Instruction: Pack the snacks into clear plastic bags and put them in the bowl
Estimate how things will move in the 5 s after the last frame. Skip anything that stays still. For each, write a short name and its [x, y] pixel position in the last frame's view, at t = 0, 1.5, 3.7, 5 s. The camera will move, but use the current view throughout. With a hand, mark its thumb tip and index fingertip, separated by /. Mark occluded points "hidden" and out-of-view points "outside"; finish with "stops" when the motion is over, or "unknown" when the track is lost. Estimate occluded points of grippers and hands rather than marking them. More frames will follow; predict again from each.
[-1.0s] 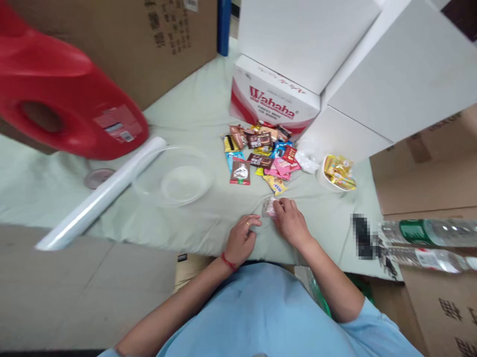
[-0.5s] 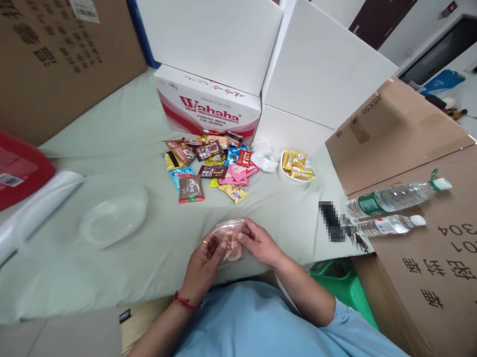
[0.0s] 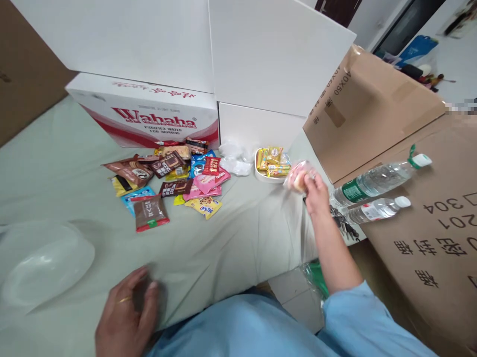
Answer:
small plastic-wrapped snack bundle: [299, 177] [261, 154] hidden hidden
white bowl of yellow snacks: [272, 165] [255, 164] [305, 135] [305, 135]
clear plastic bag: hidden hidden [253, 162] [237, 165]
left hand: [159, 284]/[152, 268] [153, 295]/[159, 279] unknown
right hand: [304, 175]/[304, 168] [261, 156]/[269, 148] [289, 150]/[288, 151] [234, 159]/[239, 164]

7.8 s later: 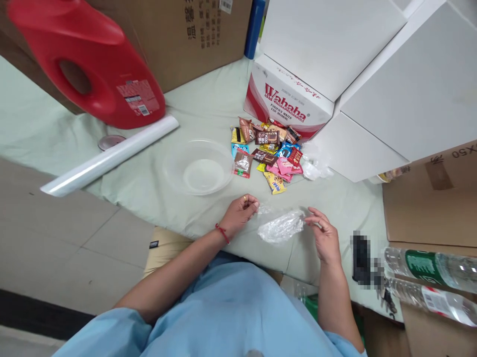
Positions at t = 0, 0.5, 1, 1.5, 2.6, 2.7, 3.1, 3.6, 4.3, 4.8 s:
clear plastic bag: [280, 225] [272, 213] [282, 215] [276, 210] [288, 219] [293, 214] [301, 206] [308, 207] [269, 211] [276, 210]
left hand: [262, 204]/[257, 206] [255, 199]/[250, 202] [251, 193]/[245, 197] [256, 199]/[246, 196] [250, 188]/[245, 189] [253, 191]/[246, 185] [288, 219]/[295, 219] [294, 211]/[297, 206] [234, 229]/[220, 237] [271, 219]/[275, 218]
right hand: [311, 223]/[306, 222] [286, 230]/[281, 230] [323, 241]/[320, 242] [279, 218]/[278, 215] [307, 219]/[307, 223] [307, 219]/[307, 224] [307, 217]/[305, 221] [302, 221]/[299, 225] [297, 216]/[296, 221] [285, 217]/[285, 220]

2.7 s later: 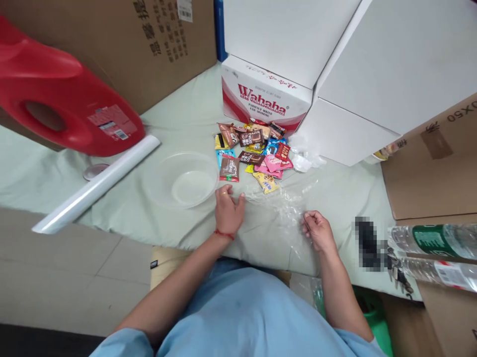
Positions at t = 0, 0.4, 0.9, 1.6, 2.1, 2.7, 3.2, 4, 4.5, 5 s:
clear plastic bag: [287, 210] [292, 200] [301, 201] [262, 211] [269, 209] [256, 215] [262, 224] [268, 220] [270, 223] [266, 222]
left hand: [242, 195]/[234, 189] [278, 216]/[287, 215] [288, 207]/[290, 202] [227, 236]/[216, 246] [262, 220]/[268, 217] [241, 226]/[244, 209] [234, 231]/[238, 214] [227, 220]/[234, 211] [241, 217]/[244, 201] [242, 216]/[244, 201]
right hand: [303, 213]/[305, 217] [302, 210]/[301, 215] [298, 216]/[296, 220] [290, 212]/[291, 216] [279, 215]/[280, 217] [281, 208]/[280, 199] [292, 256]/[284, 257] [230, 270]/[219, 262] [288, 178]/[279, 172] [281, 168]/[274, 161]

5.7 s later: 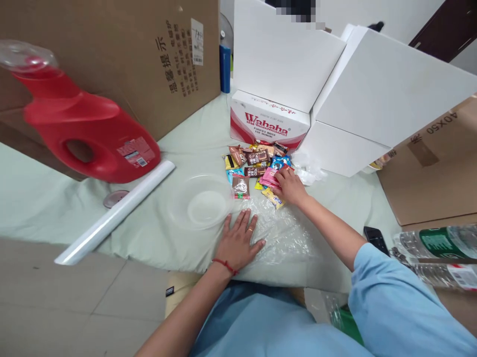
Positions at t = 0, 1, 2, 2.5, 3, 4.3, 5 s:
clear plastic bag: [279, 233] [282, 236] [281, 251] [275, 252] [276, 252] [281, 252] [275, 232]
pink snack packets: [271, 178] [324, 187] [280, 237] [274, 232] [285, 234] [275, 235] [275, 235]
left hand: [263, 241]/[257, 217] [261, 239]/[257, 217] [257, 234]/[255, 214] [256, 233]/[256, 215] [257, 233]/[256, 215] [255, 282]/[264, 253] [236, 220]/[236, 223]
right hand: [272, 188]/[274, 178] [325, 188]/[323, 179] [283, 237]/[274, 233] [278, 245]/[271, 223] [291, 246]/[282, 225] [311, 261]/[306, 234] [303, 218]/[299, 219]

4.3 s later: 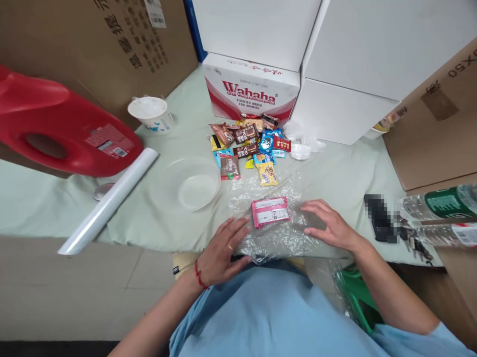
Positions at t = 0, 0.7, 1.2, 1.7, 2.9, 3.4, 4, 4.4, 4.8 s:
clear plastic bag: [272, 226] [267, 208] [265, 207] [277, 205] [272, 210] [283, 210] [282, 210] [263, 204] [258, 204]
pink snack packets: [270, 211] [270, 211] [270, 211] [273, 208] [269, 211] [271, 208] [272, 210] [263, 204] [260, 205]
left hand: [249, 255]/[253, 229] [225, 200]/[227, 203] [229, 216]/[224, 208] [265, 218]/[274, 205] [227, 208]/[226, 200] [265, 215]/[267, 211] [282, 230]/[283, 207] [279, 233]/[282, 210] [260, 224]/[254, 196]
right hand: [303, 232]/[298, 208] [296, 192]/[293, 193] [296, 193]/[294, 194] [268, 176]/[267, 164] [273, 223]/[260, 220] [273, 225]/[261, 222] [302, 213]/[303, 213] [271, 199]/[274, 203] [265, 203]/[258, 196]

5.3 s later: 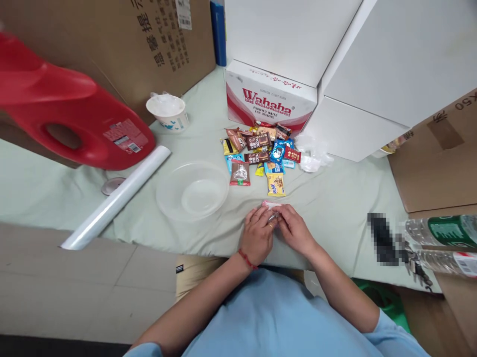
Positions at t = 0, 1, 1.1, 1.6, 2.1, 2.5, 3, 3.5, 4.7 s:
clear plastic bag: [272, 207] [254, 221] [251, 221] [198, 184] [197, 204] [255, 206] [346, 169] hidden [349, 171]
pink snack packets: [272, 207] [254, 221] [251, 221] [198, 184] [197, 204] [255, 206] [346, 169] hidden [349, 171]
clear plastic bowl: [194, 191] [194, 191] [194, 191] [194, 191] [196, 205] [256, 206] [347, 169] [352, 169] [352, 169]
left hand: [270, 227]/[282, 219] [261, 219]/[251, 209] [259, 218]/[248, 209] [152, 231]/[152, 228] [181, 215]/[177, 201] [234, 213]/[231, 198] [230, 223]/[231, 215] [229, 224]/[232, 217] [227, 227]/[233, 220]
right hand: [280, 219]/[270, 211] [265, 222]/[257, 210] [261, 224]/[254, 209] [205, 177]/[208, 180] [195, 195]/[201, 193] [279, 226]/[268, 225] [354, 184]/[349, 180] [326, 165]/[324, 167] [330, 187]/[327, 187]

